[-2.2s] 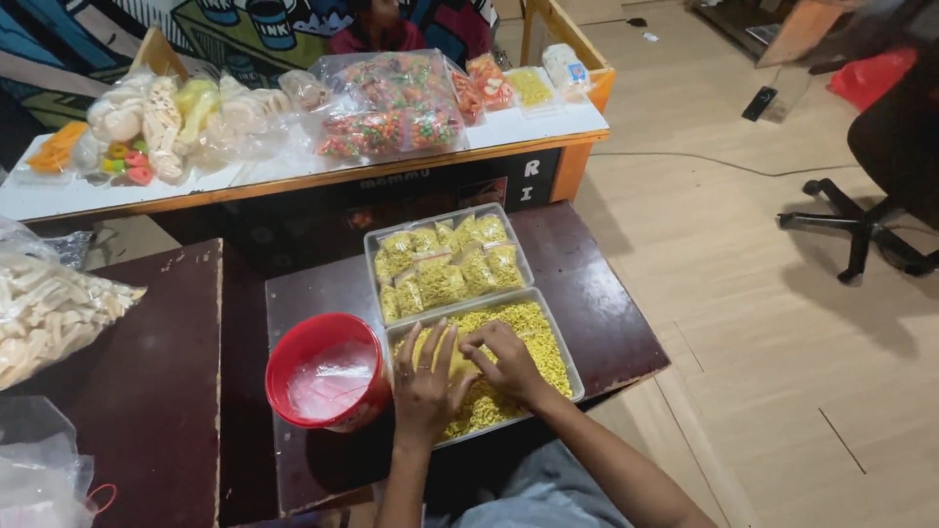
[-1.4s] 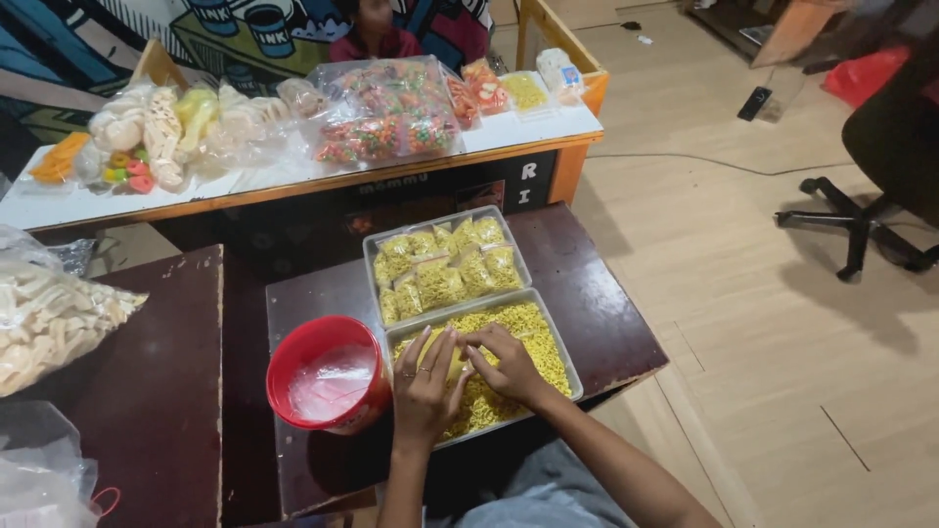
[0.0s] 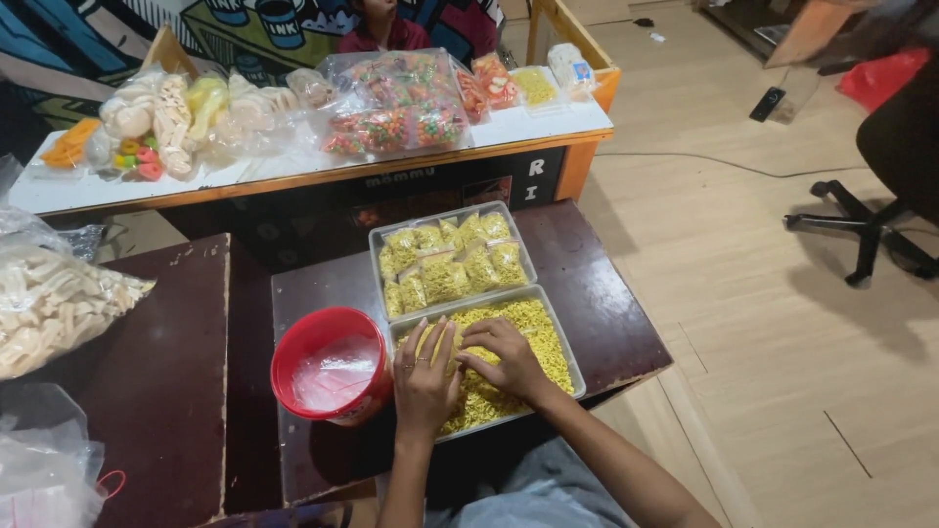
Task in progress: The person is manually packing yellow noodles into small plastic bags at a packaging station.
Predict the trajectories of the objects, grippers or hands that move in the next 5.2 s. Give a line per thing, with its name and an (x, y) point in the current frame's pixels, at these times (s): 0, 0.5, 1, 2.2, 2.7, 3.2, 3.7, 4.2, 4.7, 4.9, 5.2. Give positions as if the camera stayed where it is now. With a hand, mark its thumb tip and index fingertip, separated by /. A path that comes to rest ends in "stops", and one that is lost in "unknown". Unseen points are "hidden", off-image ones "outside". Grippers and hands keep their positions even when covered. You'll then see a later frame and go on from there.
small clear plastic bag: (452, 353) (452, 352) (453, 354) (450, 346) (452, 343) (453, 341) (457, 342) (474, 335) (456, 328) (447, 349) (456, 359)
small clear plastic scoop: hidden hidden hidden (503, 316) (503, 313) (500, 337) (489, 321) (491, 315) (504, 303) (504, 310) (498, 333)
left hand: (462, 360)/(452, 325) (470, 359)/(457, 329) (466, 363)/(459, 331) (465, 357)/(449, 324) (466, 357)/(450, 324) (462, 355)/(449, 322) (473, 354)/(454, 316) (493, 346)/(473, 313) (461, 339)/(447, 310) (463, 363)/(447, 325) (477, 372)/(456, 333)
right hand: (458, 358)/(461, 346) (459, 361)/(456, 353) (459, 365)/(459, 354) (515, 312)/(507, 310) (518, 319)/(496, 303) (502, 334)/(499, 344) (494, 311)/(488, 311) (498, 312)/(493, 311) (523, 299)/(508, 296) (515, 317)/(499, 308) (505, 334)/(508, 347)

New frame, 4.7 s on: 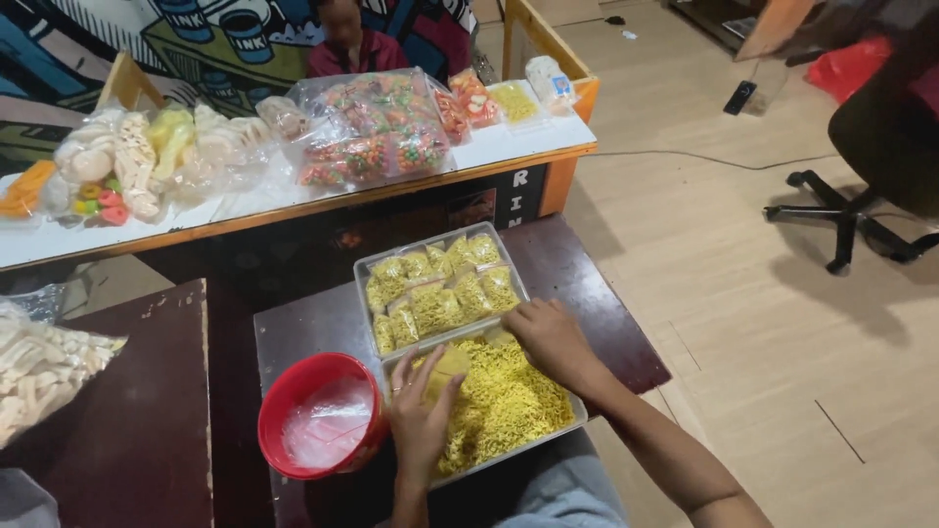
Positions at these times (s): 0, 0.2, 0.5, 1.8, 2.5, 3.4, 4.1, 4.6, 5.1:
small clear plastic bag: (450, 368) (442, 390) (453, 398) (478, 379) (459, 382) (455, 390) (457, 393) (471, 379) (475, 375)
small clear plastic scoop: (499, 336) (498, 340) (494, 364) (493, 357) (502, 339) (491, 361) (491, 368) (486, 357) (491, 356)
left hand: (457, 379)/(440, 349) (460, 403)/(441, 364) (475, 410)/(451, 370) (502, 385)/(479, 348) (473, 396)/(455, 358) (473, 403)/(449, 365) (476, 405)/(452, 366) (489, 387)/(467, 350) (493, 383)/(473, 350)
right hand: (517, 331)/(502, 329) (510, 347)/(493, 338) (501, 365)/(505, 379) (498, 348)/(495, 346) (519, 331)/(498, 331) (497, 358)/(504, 373) (494, 357)/(494, 361) (494, 347)/(488, 345) (505, 350)/(490, 343)

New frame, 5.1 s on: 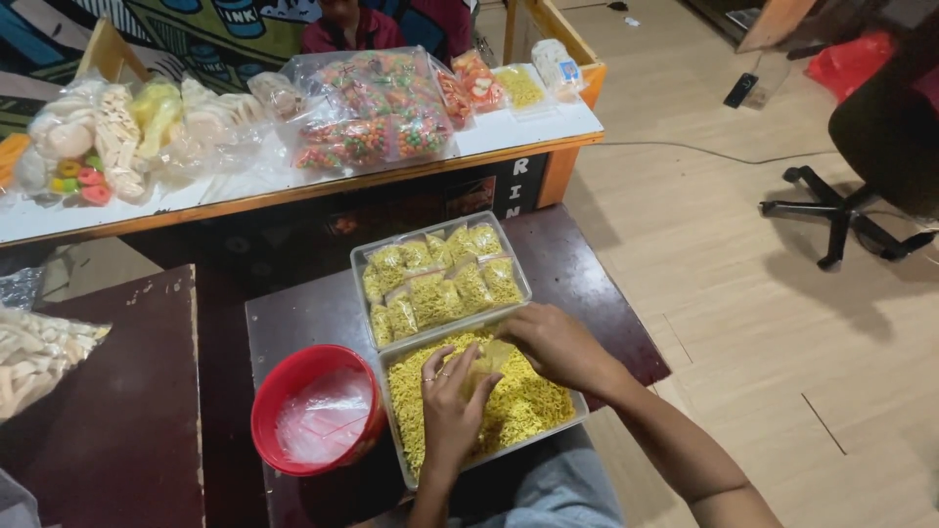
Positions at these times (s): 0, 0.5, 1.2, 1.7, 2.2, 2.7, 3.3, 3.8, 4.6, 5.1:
small clear plastic bag: (477, 370) (450, 383) (459, 385) (458, 387) (471, 384) (477, 375) (446, 379) (447, 393) (448, 391) (460, 387)
small clear plastic scoop: (494, 351) (502, 334) (492, 360) (492, 367) (490, 364) (495, 350) (504, 337) (499, 333) (489, 368) (486, 368)
left hand: (495, 378)/(475, 343) (463, 399)/(446, 362) (476, 399)/(453, 359) (475, 399)/(454, 359) (488, 399)/(465, 358) (494, 384)/(477, 348) (455, 389)/(440, 352) (463, 403)/(438, 363) (465, 403)/(440, 364) (474, 402)/(453, 365)
right hand: (509, 345)/(494, 337) (533, 326)/(494, 326) (495, 363)/(504, 377) (496, 356)/(492, 361) (499, 348)/(490, 347) (508, 346)/(496, 339) (531, 330)/(495, 323) (504, 343)/(495, 336) (491, 360)/(486, 361) (489, 355)/(483, 352)

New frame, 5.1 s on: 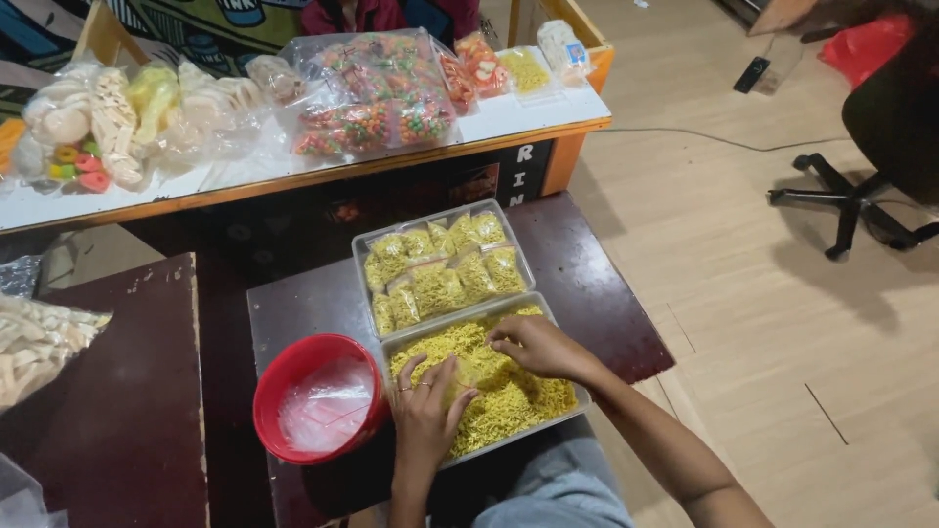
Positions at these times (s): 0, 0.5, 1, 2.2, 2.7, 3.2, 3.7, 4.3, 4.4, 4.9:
small clear plastic bag: (462, 378) (470, 370) (482, 364) (453, 379) (468, 375) (484, 363) (452, 376) (454, 370) stops
small clear plastic scoop: (489, 359) (489, 353) (490, 341) (494, 358) (491, 355) (491, 342) (502, 334) (487, 355) (486, 349) (467, 351)
left hand: (476, 394)/(454, 357) (484, 383)/(469, 349) (490, 378)/(474, 345) (470, 391)/(447, 356) (482, 391)/(462, 352) (497, 374)/(479, 334) (463, 392)/(441, 354) (465, 384)/(446, 344) (470, 379)/(449, 339) (473, 371)/(459, 338)
right hand: (492, 346)/(486, 343) (497, 342)/(491, 338) (501, 351)/(486, 340) (494, 359)/(488, 361) (497, 345)/(490, 343) (500, 353)/(486, 343) (522, 324)/(494, 320) (494, 343)/(488, 348) (498, 337)/(488, 337) (475, 354)/(459, 340)

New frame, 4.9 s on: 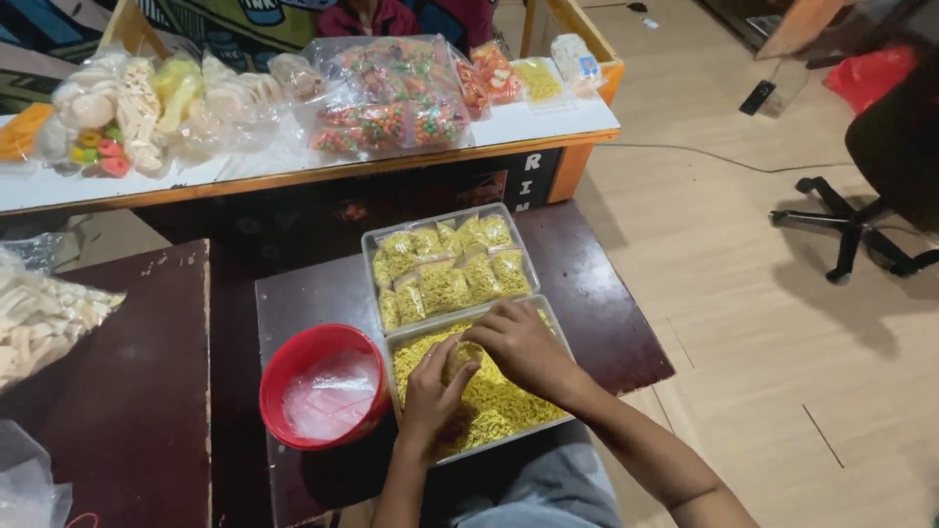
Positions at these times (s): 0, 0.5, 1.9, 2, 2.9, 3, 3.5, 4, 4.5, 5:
small clear plastic scoop: (471, 345) (503, 329) (477, 333) (474, 336) (464, 350) (466, 345) (467, 346) (469, 352) (472, 336) (490, 339)
left hand: (476, 366)/(463, 334) (461, 362)/(448, 323) (465, 370)/(461, 344) (466, 371)/(462, 344) (462, 370)/(460, 350) stops
right hand: (479, 349)/(464, 334) (519, 333)/(502, 323) (503, 326)/(486, 317) (502, 329)/(482, 319) (483, 349)/(461, 342) (485, 341)/(469, 332) (492, 337)/(476, 332) (490, 346)/(467, 343) (498, 333)/(481, 321) (501, 347)/(488, 332)

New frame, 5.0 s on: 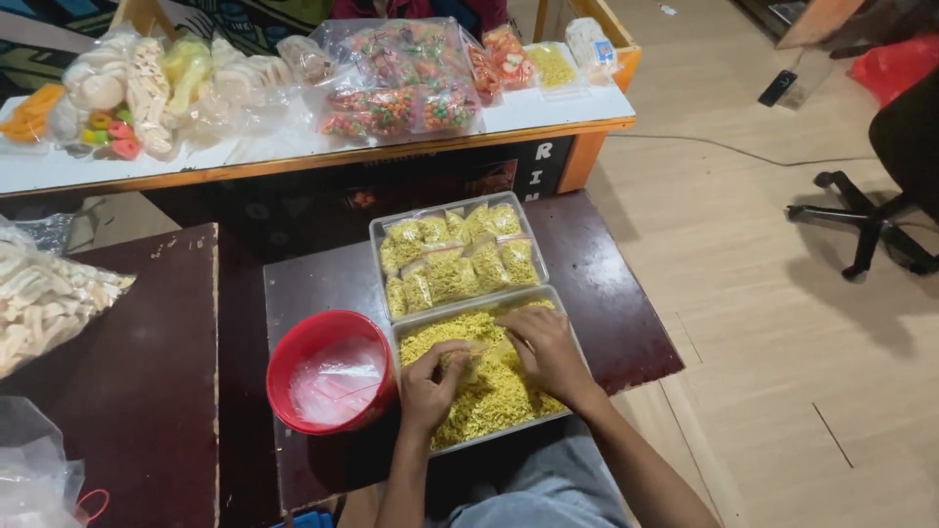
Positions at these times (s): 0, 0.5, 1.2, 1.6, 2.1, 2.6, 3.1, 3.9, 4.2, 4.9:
right hand: (508, 339)/(495, 323) (472, 358)/(467, 341) (478, 352)/(472, 345) (482, 352)/(483, 346) (486, 364)/(485, 355) (482, 360)/(478, 342) (490, 352)/(494, 348) (484, 354)/(485, 348) (486, 347)/(489, 347) (488, 349)/(492, 345)

